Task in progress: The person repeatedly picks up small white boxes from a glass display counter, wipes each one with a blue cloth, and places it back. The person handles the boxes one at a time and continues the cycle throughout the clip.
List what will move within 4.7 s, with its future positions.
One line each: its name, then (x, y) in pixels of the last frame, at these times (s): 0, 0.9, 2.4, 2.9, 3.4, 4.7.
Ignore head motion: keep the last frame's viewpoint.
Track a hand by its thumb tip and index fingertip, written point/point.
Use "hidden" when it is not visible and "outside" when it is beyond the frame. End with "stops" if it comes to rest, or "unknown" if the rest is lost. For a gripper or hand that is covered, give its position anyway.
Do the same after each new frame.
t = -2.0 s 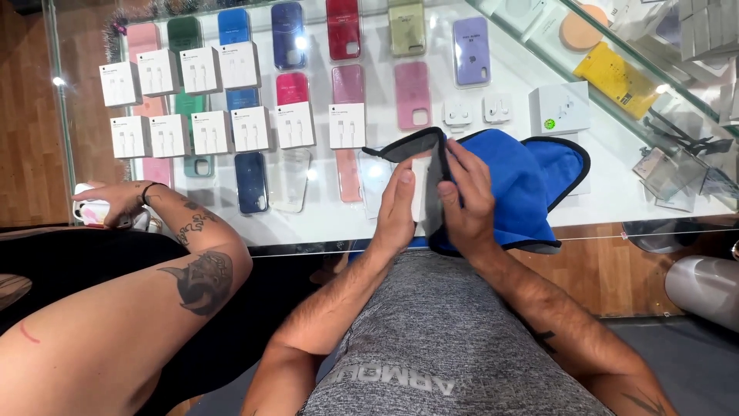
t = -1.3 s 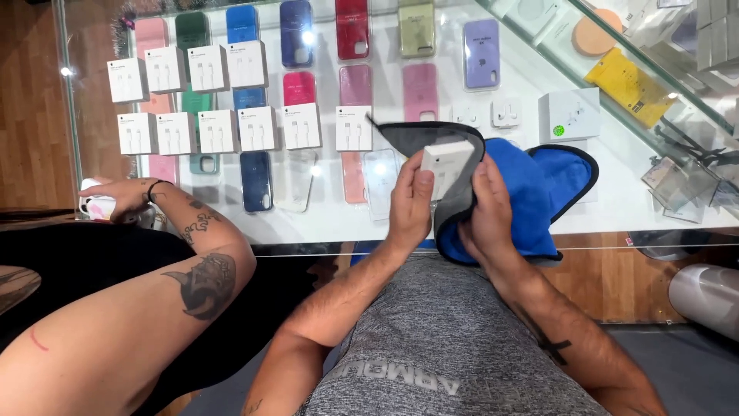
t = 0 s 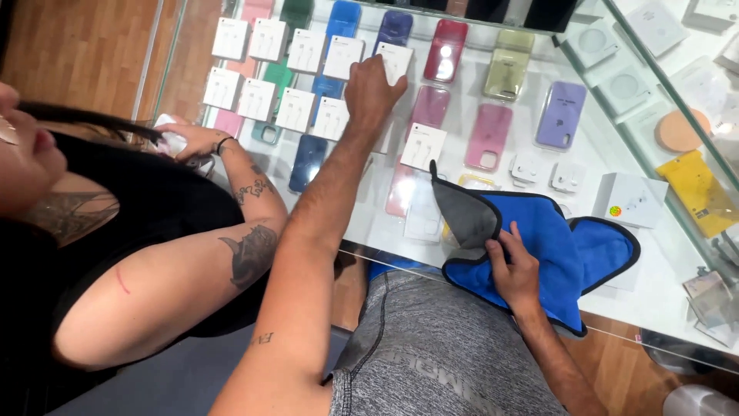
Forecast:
blue and grey cloth: (540, 246) (547, 248) (538, 249) (546, 246) (531, 249) (579, 258)
left hand: (405, 78)/(387, 71) (488, 181)/(485, 163) (494, 244)/(506, 229) (498, 244)/(512, 230) (484, 224)/(502, 223) (524, 248)/(531, 235)

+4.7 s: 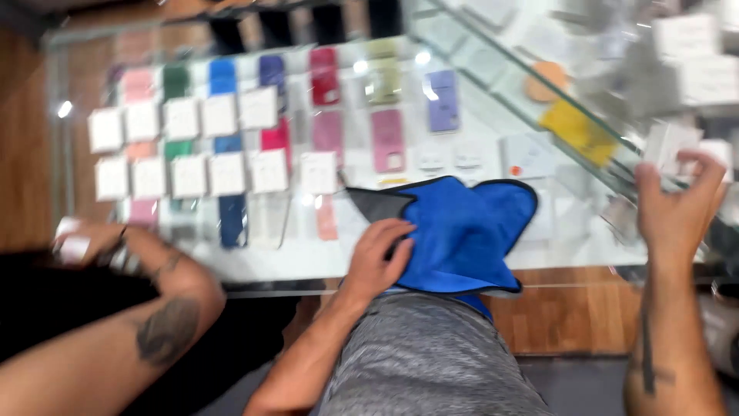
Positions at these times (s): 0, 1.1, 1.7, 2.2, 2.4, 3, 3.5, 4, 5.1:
blue and grey cloth: (456, 235) (432, 239) (437, 231) (438, 227) (428, 240) (438, 237) (452, 237) (464, 239) (465, 239)
small white cable box: (670, 150) (318, 225) (368, 257) (362, 234) (350, 212) (363, 204) (345, 206) (372, 191) (316, 96)
left hand: (410, 241)/(412, 228) (284, 225)/(311, 197) (350, 224)/(384, 209) (345, 221)/(378, 197) (293, 226)/(351, 170) (332, 206)/(363, 168) (317, 216)/(336, 167) (364, 204)/(351, 184) (335, 105)/(304, 98)
right hand: (643, 172)/(683, 159) (386, 202)/(395, 211) (360, 238)/(362, 234) (362, 244)/(365, 243) (348, 279)/(344, 269) (364, 230)/(357, 216) (393, 218)/(392, 193) (407, 211)/(424, 197) (418, 242)/(417, 236)

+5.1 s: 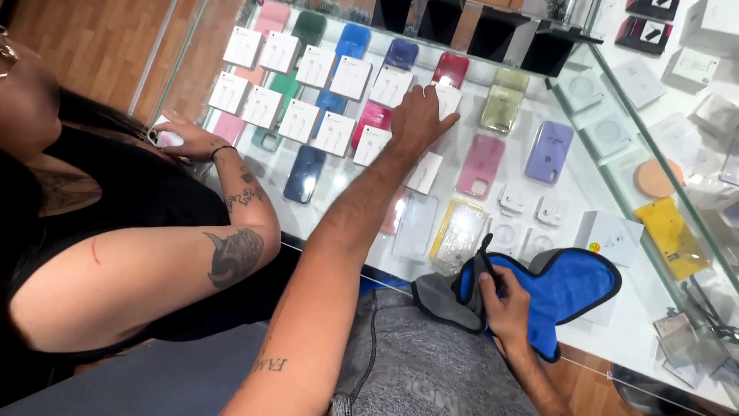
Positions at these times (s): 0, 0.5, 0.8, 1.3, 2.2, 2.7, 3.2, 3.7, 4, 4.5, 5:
blue and grey cloth: (529, 291) (536, 283) (530, 283) (535, 287) (539, 287) (549, 285) (524, 275) (530, 271) (548, 278) stops
small white cable box: hidden hidden hidden hidden outside (692, 331) (438, 234) (443, 235) (462, 254) (476, 257) (468, 254)
small white cable box: (424, 172) (420, 168) (416, 162) stops
left hand: (459, 116)/(432, 97) (432, 192)/(418, 167) (430, 188)/(416, 161) (500, 275)/(499, 257) (469, 244)/(463, 251) (519, 293)/(517, 279) (436, 255)/(423, 214) (417, 231)/(440, 205) (454, 246)/(473, 234) (465, 250)/(485, 243) (460, 225)/(495, 217)
right hand: (485, 275)/(483, 268) (492, 264)/(491, 258) (494, 261)/(492, 255) (593, 309)/(604, 288) outside (708, 353)/(717, 326) (521, 270)/(532, 257) (537, 257)/(541, 243) (497, 253)/(494, 235) (514, 256)/(510, 241) (491, 254)/(490, 233)

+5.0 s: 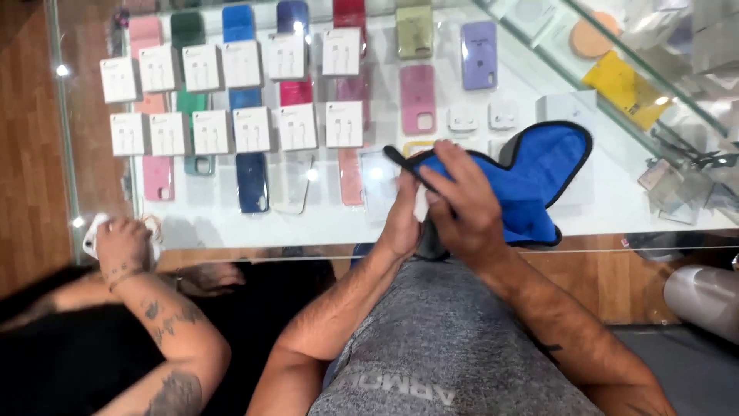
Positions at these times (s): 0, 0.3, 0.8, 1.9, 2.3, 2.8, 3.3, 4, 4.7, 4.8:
blue and grey cloth: (508, 191) (500, 192) (494, 190) (510, 186) (511, 186) (502, 190) (501, 190) (515, 197) (529, 190) (530, 186)
small white cable box: (421, 199) (424, 160) (406, 152) (431, 165) (421, 158) (404, 55) (393, 41) stops
small white cable box: hidden hidden hidden hidden hidden hidden hidden outside (670, 156) (523, 166)
left hand: (400, 174)/(434, 150) (355, 181)/(413, 146) (349, 147)/(419, 143) (432, 180)/(407, 130) (439, 171)/(399, 133) (425, 69)/(386, 31) (417, 50)/(379, 19) (437, 178)/(437, 170) (482, 195)/(477, 174) (510, 206)/(504, 161)
right hand: (430, 192)/(421, 172) (403, 222)/(390, 198) (398, 225)/(394, 179) (454, 167)/(452, 165) (447, 179)/(463, 169) (447, 213)/(441, 199) (451, 211)/(449, 193) outside (664, 182)/(682, 166) (531, 195)/(539, 163)

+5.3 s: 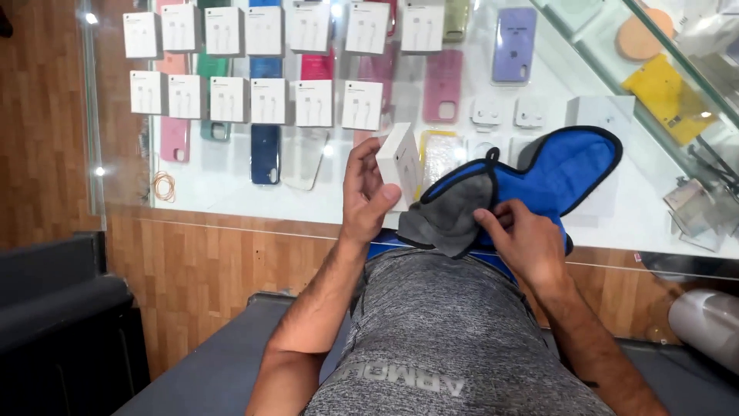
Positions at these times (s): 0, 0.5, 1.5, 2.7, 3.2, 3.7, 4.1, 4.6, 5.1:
blue and grey cloth: (514, 196) (515, 184) (521, 192) (530, 196) (524, 203) (522, 196) (517, 197) (525, 199) (555, 211)
small white cable box: (400, 165) (421, 184) (426, 211) (430, 194) (429, 172) (443, 165) (425, 121) (419, 102) (413, 106)
left hand: (398, 186)/(381, 142) (388, 183)/(415, 158) (423, 184)/(443, 155) (410, 173)/(443, 181) (420, 191)/(415, 136) (435, 175)/(410, 133) (418, 124)/(398, 94) (422, 131)/(423, 117) (470, 200)/(473, 187)
right hand: (476, 210)/(498, 212) (485, 177)/(482, 174) (450, 202)/(460, 200) (456, 189)/(459, 184) (457, 185)/(451, 164) (461, 185)/(480, 169) (462, 192)/(464, 184) (467, 200)/(472, 191) outside

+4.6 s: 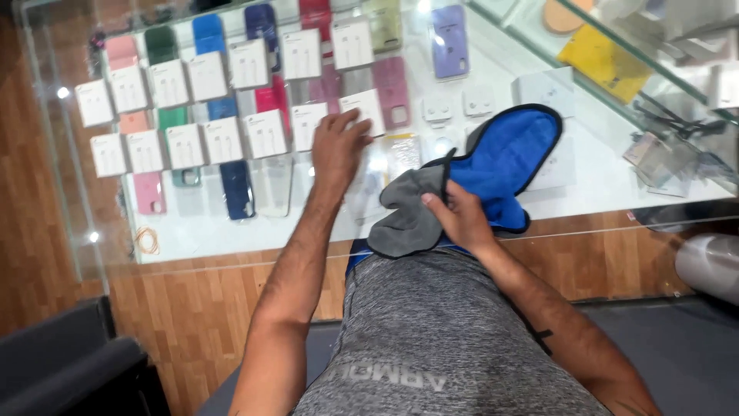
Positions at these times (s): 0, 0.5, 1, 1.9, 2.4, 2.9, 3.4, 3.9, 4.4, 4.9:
blue and grey cloth: (471, 185) (479, 192) (481, 193) (459, 188) (451, 184) (456, 189) (464, 188) (441, 202) (447, 198) (448, 201)
small white cable box: hidden outside outside (356, 182) (356, 193) (382, 212) (350, 210) (348, 235) (360, 228) (355, 210)
left hand: (372, 140)/(370, 126) (423, 196)/(422, 183) (432, 197)/(433, 183) (356, 199)/(341, 157) (336, 192)/(356, 164) (373, 203)/(395, 188) (325, 204)/(350, 176) (336, 204)/(363, 186) (336, 199)/(380, 185) (335, 196)/(365, 179)
right hand: (422, 197)/(427, 187) (725, 154)/outside outside (436, 181)/(452, 157) (456, 166)/(466, 148) (410, 204)/(409, 185) (436, 195)/(441, 180) (361, 235)/(348, 220) (362, 230)/(353, 210) (363, 241)/(353, 192)

